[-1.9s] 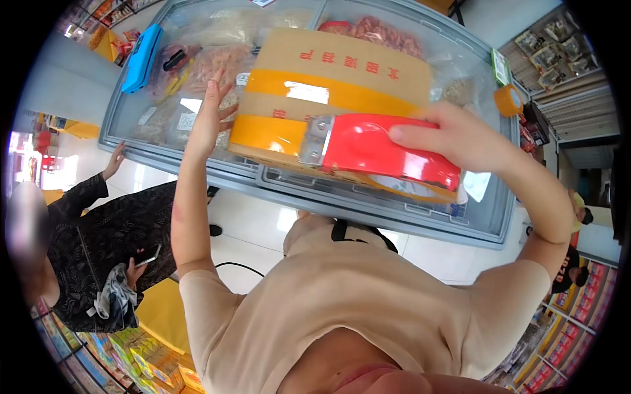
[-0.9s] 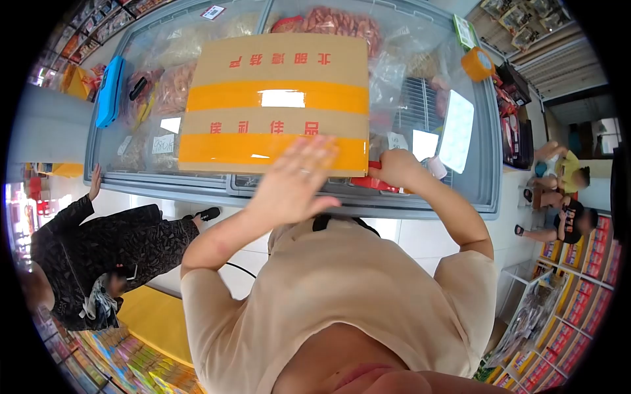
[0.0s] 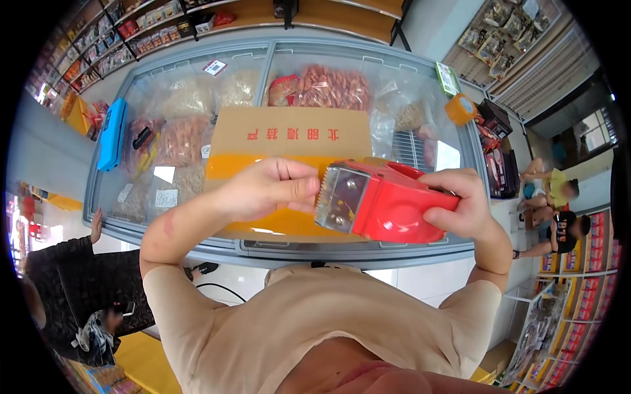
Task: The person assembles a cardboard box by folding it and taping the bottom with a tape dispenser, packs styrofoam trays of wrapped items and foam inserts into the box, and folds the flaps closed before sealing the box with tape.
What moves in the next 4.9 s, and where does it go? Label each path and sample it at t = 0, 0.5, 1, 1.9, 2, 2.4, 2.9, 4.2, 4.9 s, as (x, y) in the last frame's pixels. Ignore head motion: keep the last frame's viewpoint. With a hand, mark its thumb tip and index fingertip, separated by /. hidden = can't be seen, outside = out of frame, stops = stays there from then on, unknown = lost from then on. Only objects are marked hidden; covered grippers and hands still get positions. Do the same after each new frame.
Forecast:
cardboard box with yellow tape: (292, 153) (292, 153) (289, 189) (283, 167) (281, 166) (315, 153) (320, 153) (311, 162) (315, 155)
red tape dispenser: (389, 201) (360, 107) (406, 166) (354, 88) (337, 92) (385, 125) (423, 201) (398, 225) (424, 189)
left hand: (311, 182)/(335, 181) (260, 94)/(272, 98) (215, 161)/(211, 165) (195, 233)/(195, 210) (207, 230)/(198, 211) (227, 125)/(229, 123) (310, 133)/(316, 112) (254, 207)/(251, 202) (272, 171)/(284, 149)
right hand: (421, 221)/(421, 183) (377, 91)/(374, 96) (401, 157)/(411, 160) (365, 87)/(364, 95) (354, 88)/(348, 97) (396, 134)/(387, 142) (447, 221)/(432, 200) (384, 216)/(400, 218) (445, 208)/(453, 181)

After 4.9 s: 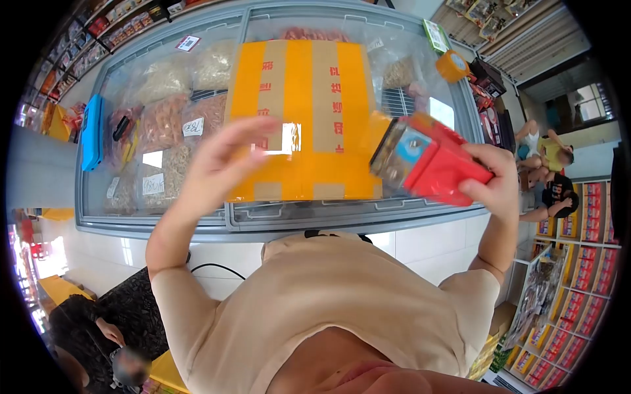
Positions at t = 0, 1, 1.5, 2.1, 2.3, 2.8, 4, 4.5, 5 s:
cardboard box with yellow tape: (303, 121) (303, 121) (301, 133) (300, 107) (300, 107) (300, 107) (300, 120) (307, 112) (307, 112)
red tape dispenser: (429, 160) (418, 129) (406, 129) (398, 160) (383, 150) (414, 82) (478, 170) (376, 244) (394, 205)
left hand: (252, 153)/(263, 123) (165, 125)/(161, 130) (238, 142)/(231, 142) (328, 140)/(349, 130) (310, 130)/(326, 134) (170, 95)/(173, 98) (306, 203)/(308, 195) (325, 249)/(332, 210) (270, 218)/(273, 218)
right hand: (454, 184)/(461, 151) (417, 121)/(426, 124) (367, 137)/(383, 132) (435, 186)/(438, 146) (412, 161)/(410, 129) (412, 72)/(421, 80) (497, 193)/(486, 173) (398, 278)/(398, 249) (409, 232)/(416, 211)

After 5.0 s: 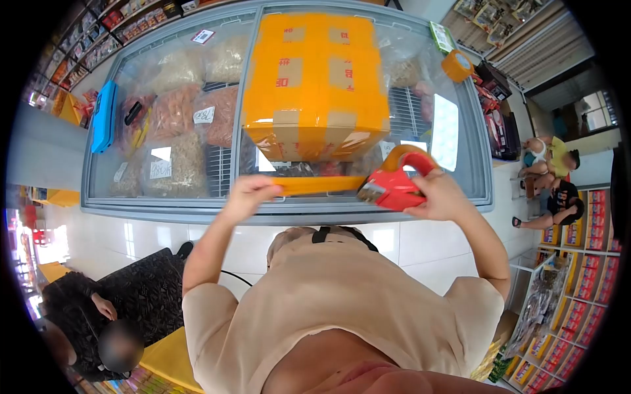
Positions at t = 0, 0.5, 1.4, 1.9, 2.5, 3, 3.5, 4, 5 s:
cardboard box with yellow tape: (315, 87) (319, 74) (295, 55) (358, 80) (316, 93) (307, 95) (330, 88) (309, 94) (320, 101)
red tape dispenser: (397, 182) (421, 116) (345, 112) (459, 129) (348, 178) (405, 149) (380, 159) (405, 147) (421, 177)
left hand: (274, 189)/(277, 190) (241, 90)/(244, 83) (369, 29)/(367, 25) (431, 105)/(429, 103) (397, 91)/(397, 89) (392, 114)/(381, 113) (400, 100)/(397, 102) (397, 85)/(393, 83) (294, 188)/(293, 194)
right hand: (412, 210)/(419, 189) (425, 145)/(432, 126) (345, 143)/(361, 124) (455, 151)/(467, 141) (341, 208)/(359, 189) (399, 177)/(413, 160) (374, 188)/(388, 169) (402, 176)/(415, 159) (426, 188)/(432, 182)

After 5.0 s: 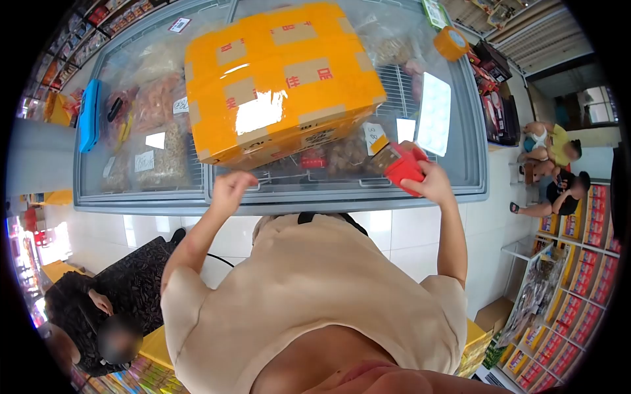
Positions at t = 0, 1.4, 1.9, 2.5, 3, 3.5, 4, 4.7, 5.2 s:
cardboard box with yellow tape: (282, 85) (273, 71) (266, 69) (299, 67) (311, 70) (287, 65) (277, 61) (266, 82) (265, 81)
red tape dispenser: (401, 165) (374, 120) (339, 126) (318, 157) (400, 129) (321, 147) (384, 123) (328, 158) (379, 100)
left hand: (256, 181)/(258, 187) (202, 125)/(207, 120) outside (400, 73)/(380, 67) (398, 110)/(387, 99) (376, 32)/(366, 39) (386, 56)/(367, 56) (379, 47)/(367, 44) (372, 56)/(355, 57)
right hand: (407, 179)/(414, 170) (369, 142)/(381, 129) (348, 145)/(351, 126) (309, 178)/(323, 165) (391, 149)/(405, 140) (310, 174)/(322, 159) (376, 144)/(389, 132) (324, 182)/(337, 167) (375, 119)/(387, 108)

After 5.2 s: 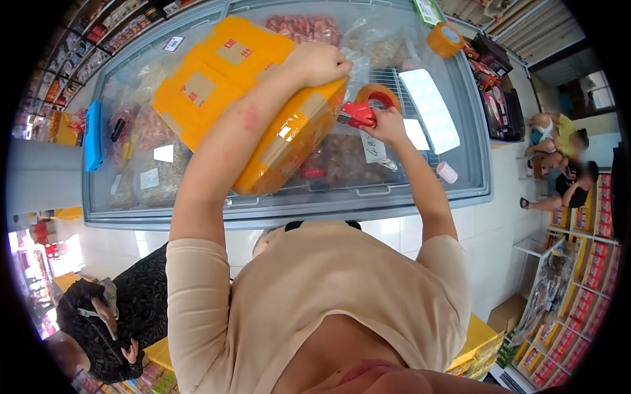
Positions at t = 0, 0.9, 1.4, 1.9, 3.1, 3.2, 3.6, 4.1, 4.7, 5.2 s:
cardboard box with yellow tape: (249, 101) (255, 102) (279, 146) (285, 152) (279, 113) (279, 113) (277, 110) (277, 110) (267, 110) (263, 113)
red tape dispenser: (368, 108) (393, 129) (400, 129) stops
left hand: (350, 67)/(335, 69) (169, 79)/(174, 89) (174, 136)/(199, 144) unknown
right hand: (366, 128)/(379, 116) (378, 140)/(398, 129) (341, 106)/(323, 116) (348, 85)/(321, 85) (363, 92)/(347, 74) (362, 91)/(347, 73) stops

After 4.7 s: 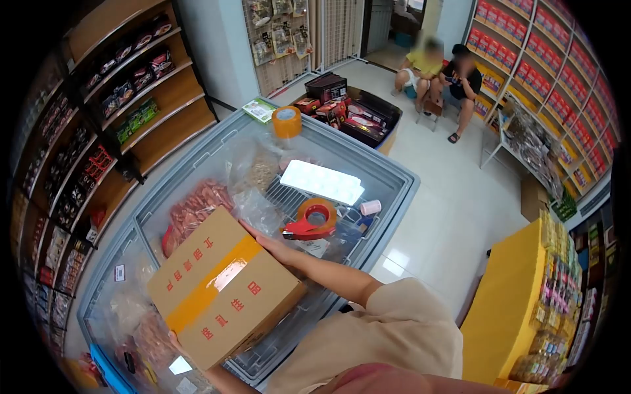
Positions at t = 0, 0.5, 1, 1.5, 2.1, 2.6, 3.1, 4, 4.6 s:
red tape dispenser: (311, 221) (312, 220) (310, 220) (306, 222) (339, 282) (322, 300) (335, 234) (323, 247) (252, 278)
left hand: (170, 333)/(177, 316) (167, 327)/(175, 313) (170, 332)/(176, 318) (159, 333)/(153, 322) (254, 345)/(263, 320) (265, 324)/(273, 315) (160, 374)/(162, 376) (176, 352)/(170, 351) (196, 302)/(211, 284)

